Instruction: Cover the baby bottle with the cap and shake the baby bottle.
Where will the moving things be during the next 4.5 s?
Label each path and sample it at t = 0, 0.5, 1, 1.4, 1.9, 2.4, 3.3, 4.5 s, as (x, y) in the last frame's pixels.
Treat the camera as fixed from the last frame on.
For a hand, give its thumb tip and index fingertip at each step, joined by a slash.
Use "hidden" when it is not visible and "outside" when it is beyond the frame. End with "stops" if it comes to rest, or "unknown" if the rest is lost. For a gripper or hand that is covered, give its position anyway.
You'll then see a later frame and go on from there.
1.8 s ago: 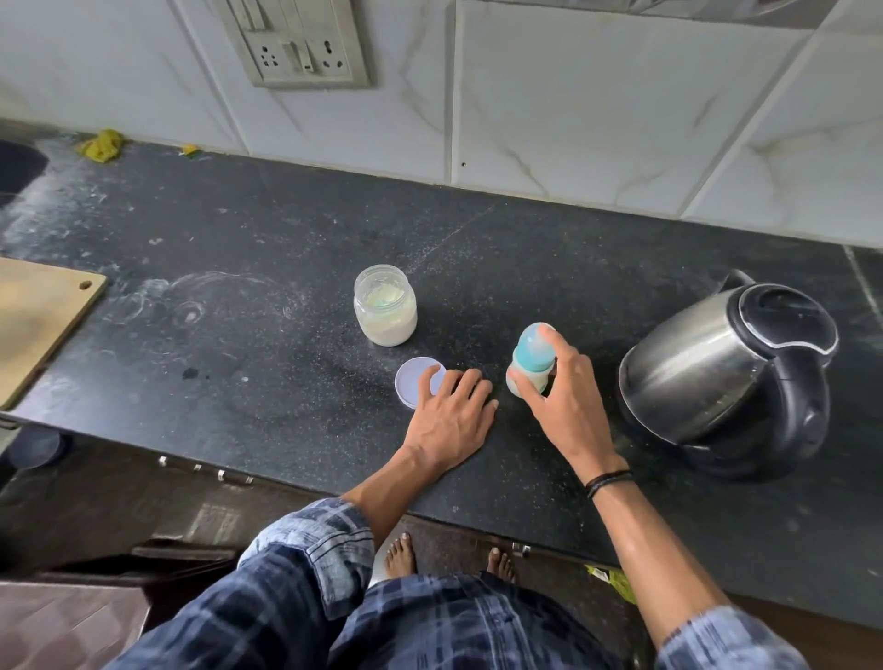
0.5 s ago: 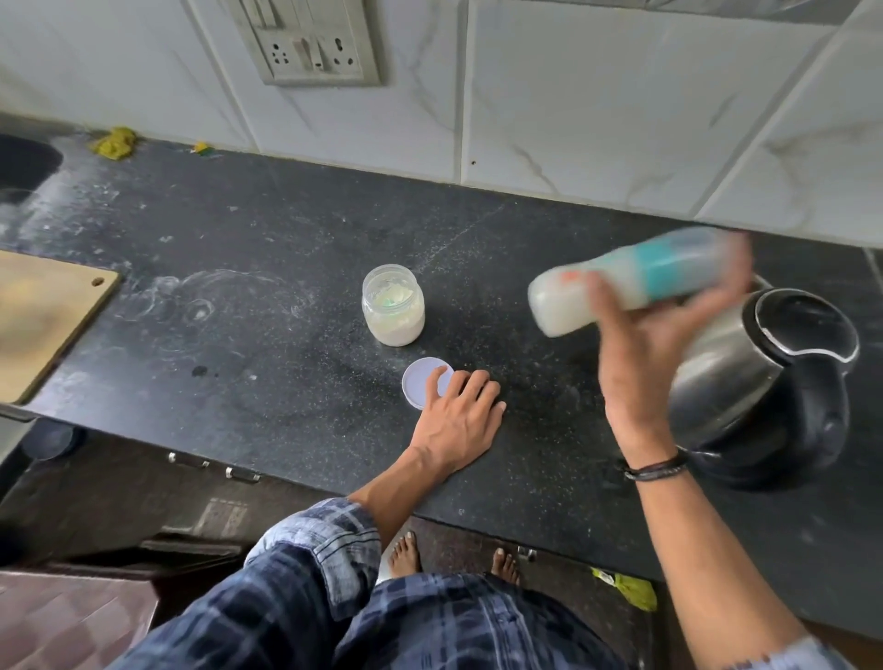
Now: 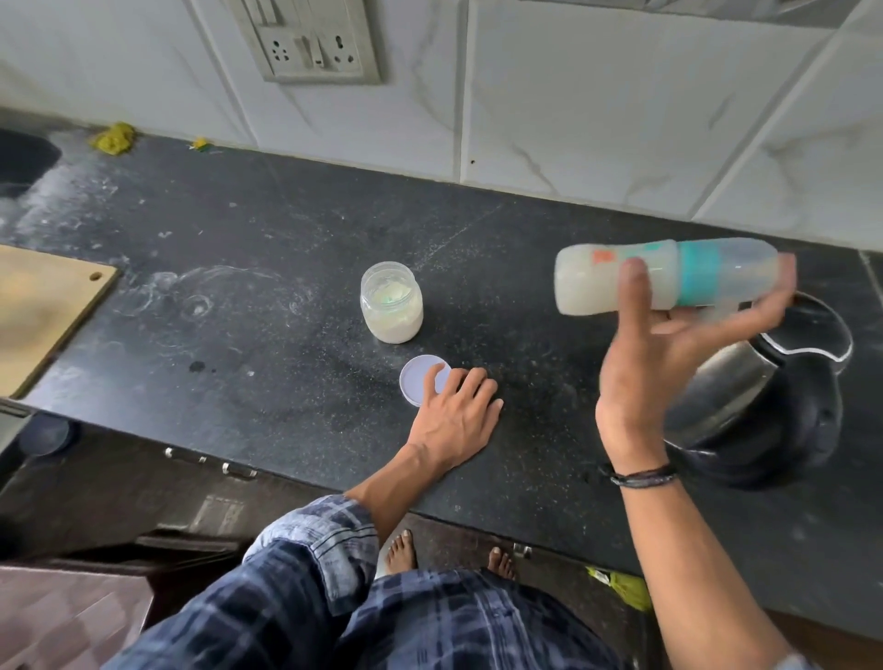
baby bottle with teal collar and clear cap: (665, 276) (634, 270) (613, 282) (604, 283) (643, 265) (610, 281) (697, 246) (601, 264)
right hand: (607, 269)/(739, 252) (579, 271)/(708, 242) (577, 275)/(692, 246) (572, 278)/(686, 236) (598, 256)/(711, 235) (578, 277)/(693, 240) (644, 234)/(772, 224) (580, 253)/(684, 203)

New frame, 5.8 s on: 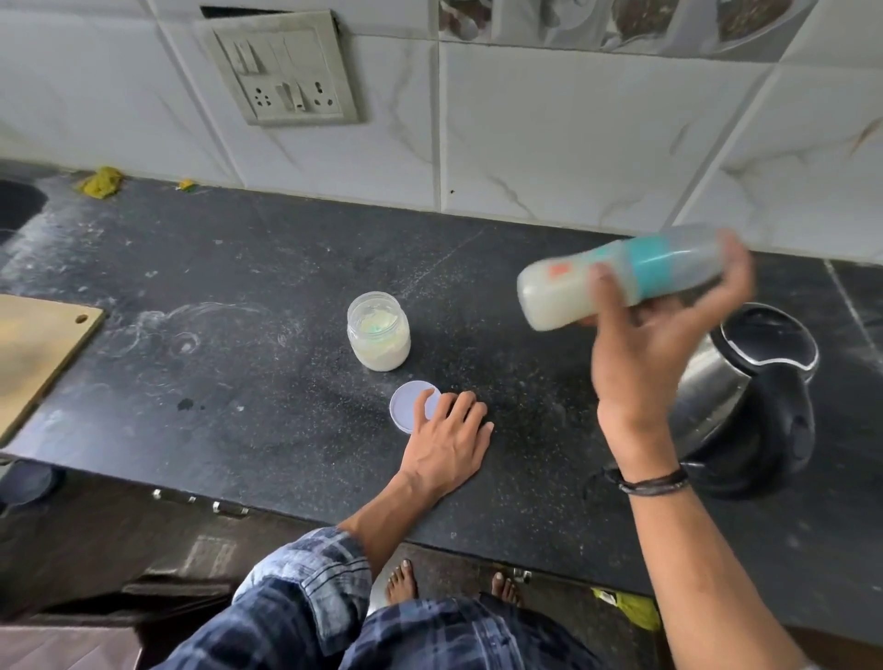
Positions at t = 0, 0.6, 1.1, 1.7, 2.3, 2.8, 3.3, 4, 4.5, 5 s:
baby bottle with teal collar and clear cap: (621, 275) (621, 265) (548, 306) (566, 309) (576, 303) (527, 362) (521, 385) (600, 312) (560, 318) (674, 287)
right hand: (589, 268)/(702, 238) (583, 263)/(690, 230) (526, 304)/(598, 240) (549, 301)/(626, 257) (551, 302)/(637, 264) (507, 372)/(549, 317) (494, 406)/(533, 350) (560, 319)/(677, 263) (538, 319)/(634, 247) (606, 284)/(754, 252)

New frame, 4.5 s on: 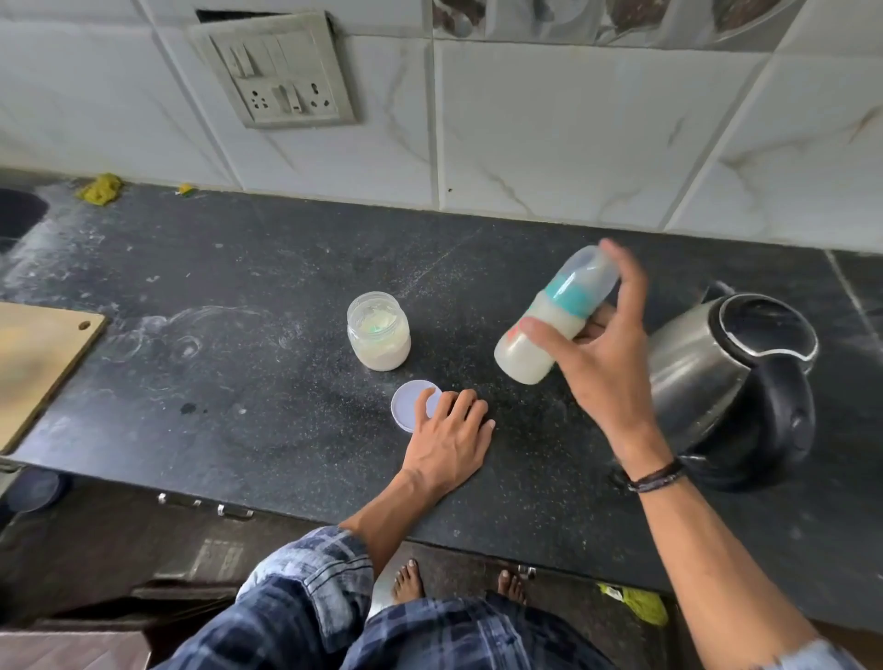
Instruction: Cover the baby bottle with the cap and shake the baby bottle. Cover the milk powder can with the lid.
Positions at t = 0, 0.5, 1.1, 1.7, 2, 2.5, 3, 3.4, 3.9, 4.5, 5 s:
baby bottle with teal collar and clear cap: (557, 314) (670, 280) (657, 273) (640, 281) (587, 300) (571, 309) (512, 353) stops
round lavender milk powder jar lid: (417, 405) (417, 405) (417, 405) (417, 405) (417, 405) (417, 405) (417, 405) (417, 405) (417, 405) (409, 403) (419, 350)
left hand: (487, 420)/(477, 413) (487, 420)/(476, 412) (487, 420)/(477, 413) (487, 420)/(477, 413) (488, 421)/(477, 412) (486, 420)/(476, 412) (486, 420)/(475, 410) (486, 421)/(476, 411) (419, 425)/(421, 414) (341, 390)/(342, 387) (333, 363)/(333, 368)
right hand: (534, 315)/(629, 241) (602, 279)/(748, 243) (602, 267)/(744, 233) (597, 280)/(732, 244) (567, 294)/(678, 250) (538, 313)/(631, 271) (491, 367)/(519, 316) (496, 380)/(550, 325) (473, 426)/(476, 405) (387, 426)/(407, 369) (387, 341)/(416, 311)

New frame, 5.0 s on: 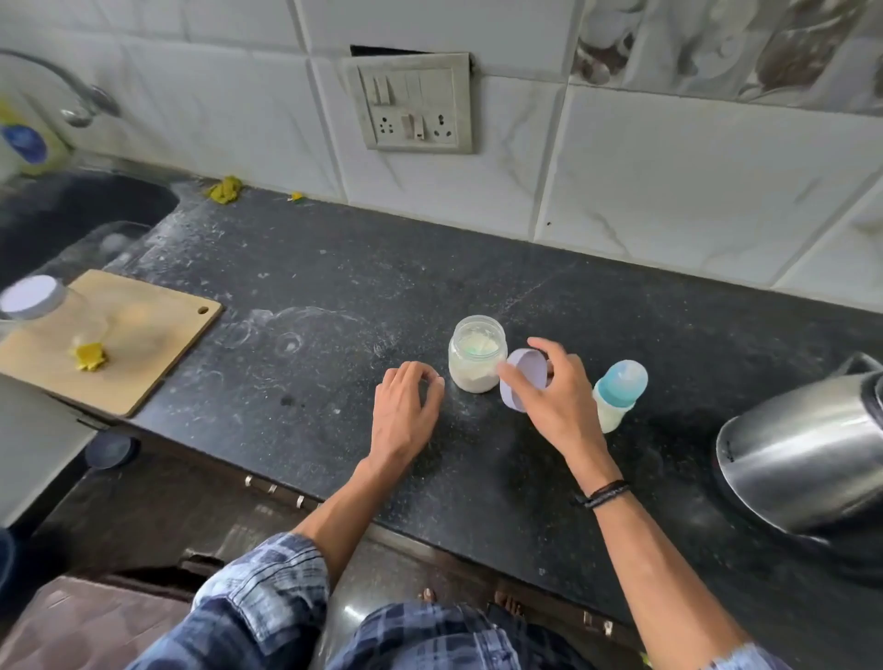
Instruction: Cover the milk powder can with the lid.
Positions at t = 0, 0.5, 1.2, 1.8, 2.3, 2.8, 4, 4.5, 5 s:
round lavender milk powder jar lid: (524, 378) (502, 308) (479, 335) stops
left hand: (436, 379)/(434, 383) (480, 379)/(439, 328) (491, 379)/(459, 331) (486, 373)/(455, 329) stops
right hand: (499, 365)/(526, 340) (481, 313)/(515, 298) (461, 359)/(487, 344) (471, 360)/(481, 337) (478, 357)/(482, 314) (463, 353)/(482, 306) (455, 347)/(477, 298) (457, 339)/(481, 294) (453, 354)/(478, 307)

